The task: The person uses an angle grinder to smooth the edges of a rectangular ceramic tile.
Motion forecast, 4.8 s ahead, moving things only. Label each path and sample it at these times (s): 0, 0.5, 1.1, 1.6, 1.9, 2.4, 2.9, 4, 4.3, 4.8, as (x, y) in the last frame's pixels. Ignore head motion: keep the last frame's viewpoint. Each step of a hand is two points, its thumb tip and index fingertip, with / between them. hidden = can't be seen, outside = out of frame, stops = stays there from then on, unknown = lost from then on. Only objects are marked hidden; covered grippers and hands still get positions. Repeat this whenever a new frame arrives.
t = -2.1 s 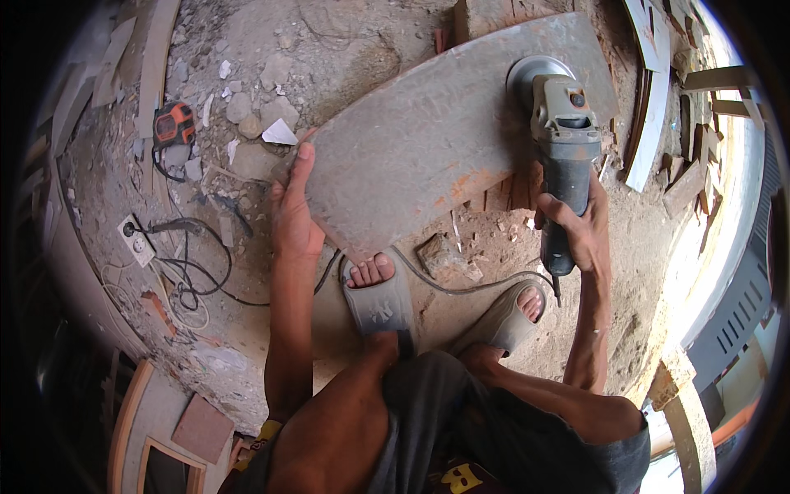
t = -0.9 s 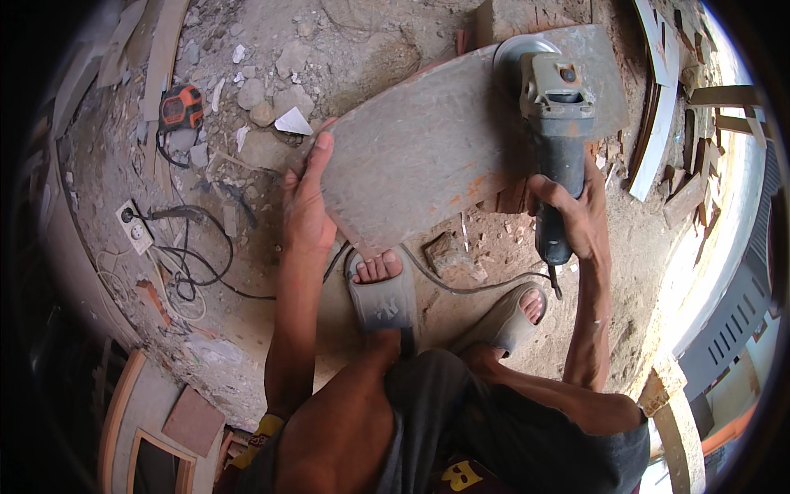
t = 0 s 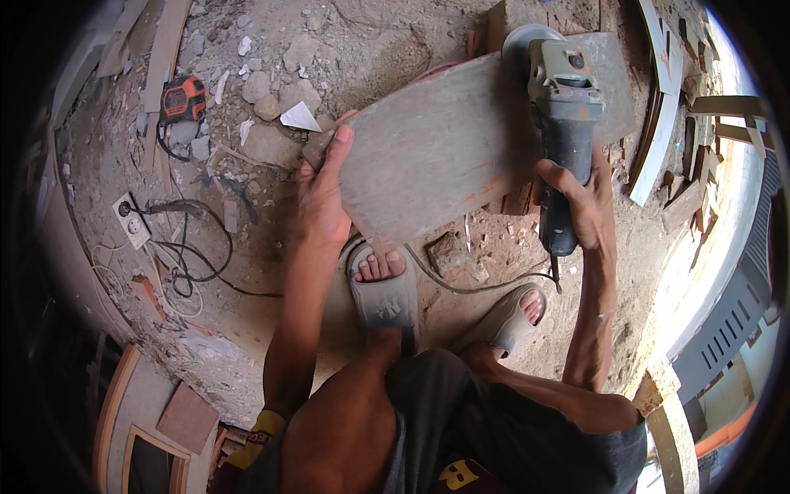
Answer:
gray and blue angle grinder: (565, 120) (573, 118) (572, 114) (570, 110) (570, 110) (528, 124) (493, 140) (453, 162) (455, 163) (442, 171)
left hand: (353, 128)/(362, 115) (362, 129)/(372, 116) (366, 129)/(376, 118) (364, 129)/(374, 117) (362, 128)/(374, 117) (303, 131)/(370, 114) (307, 134)/(367, 120) (306, 139)/(375, 124) (310, 140)/(377, 124) (313, 143)/(380, 128)
right hand: (546, 169)/(557, 137) (550, 162)/(561, 134) (550, 155)/(561, 136) (550, 151)/(558, 129) (547, 150)/(559, 131) (505, 174)/(517, 140) (473, 194)/(487, 157) (431, 218)/(451, 178) (433, 220)/(450, 184) (422, 228)/(443, 192)

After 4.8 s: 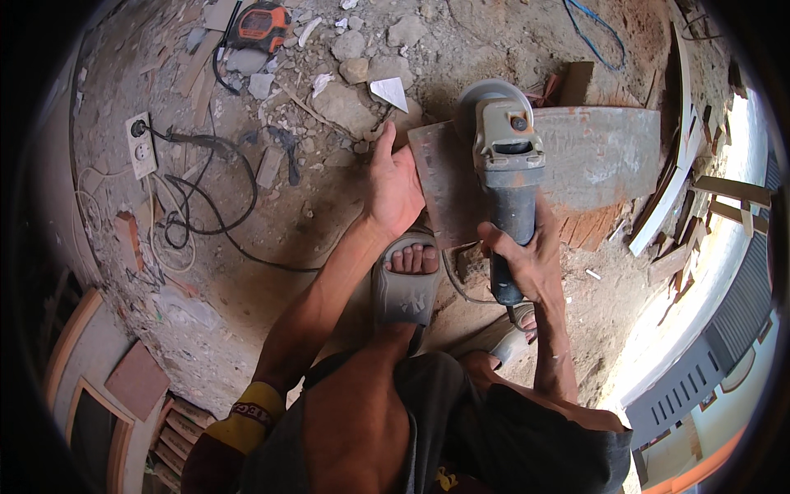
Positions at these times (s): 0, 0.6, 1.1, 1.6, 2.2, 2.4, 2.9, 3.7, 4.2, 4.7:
gray and blue angle grinder: (510, 182) (517, 181) (527, 183) (476, 190) (476, 190) (484, 191) (557, 182) (530, 184) (533, 178) (555, 182)
left hand: (387, 118)/(449, 125) (387, 114)/(456, 124) (383, 111)/(464, 123) (365, 114)/(452, 123) (359, 116)/(450, 123) (356, 115)/(452, 123) (360, 113)/(457, 128) (360, 112)/(470, 123) (365, 108)/(465, 124) (366, 110)/(459, 127)
right hand: (484, 229)/(499, 201) (488, 227)/(505, 199) (498, 225)/(512, 199) (455, 239)/(472, 206) (455, 240)/(472, 205) (461, 240)/(477, 206) (527, 216)/(539, 193) (501, 225)/(516, 195) (501, 218)/(516, 189) (525, 219)/(538, 195)

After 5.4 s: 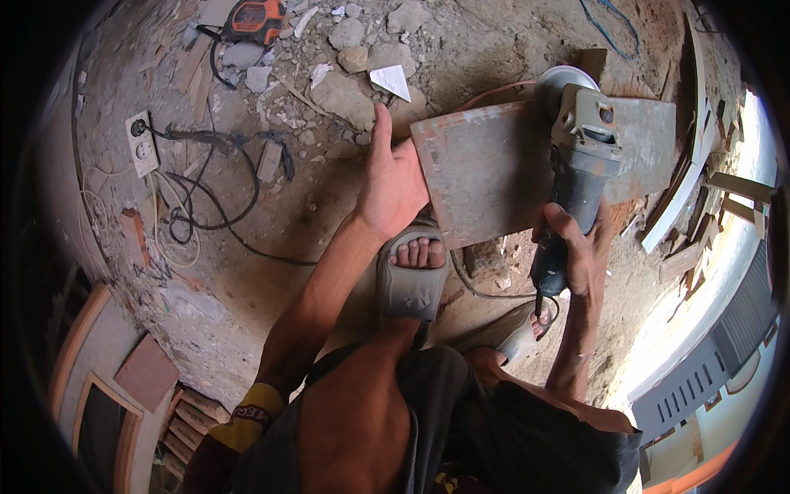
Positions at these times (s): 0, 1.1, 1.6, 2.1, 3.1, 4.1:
gray and blue angle grinder: (580, 172) (619, 191) (636, 188) (643, 185) (646, 180) (641, 178)
left hand: (373, 100)/(462, 118) (427, 131)/(427, 131) (420, 136)/(424, 135) (418, 137)/(420, 135) (424, 136)/(430, 137) (423, 137)/(430, 136)
right hand: (551, 207)/(558, 184) (596, 222)/(599, 197) (616, 215)/(614, 195) (628, 207)/(623, 192) (632, 201)/(629, 190) (626, 204)/(624, 188)

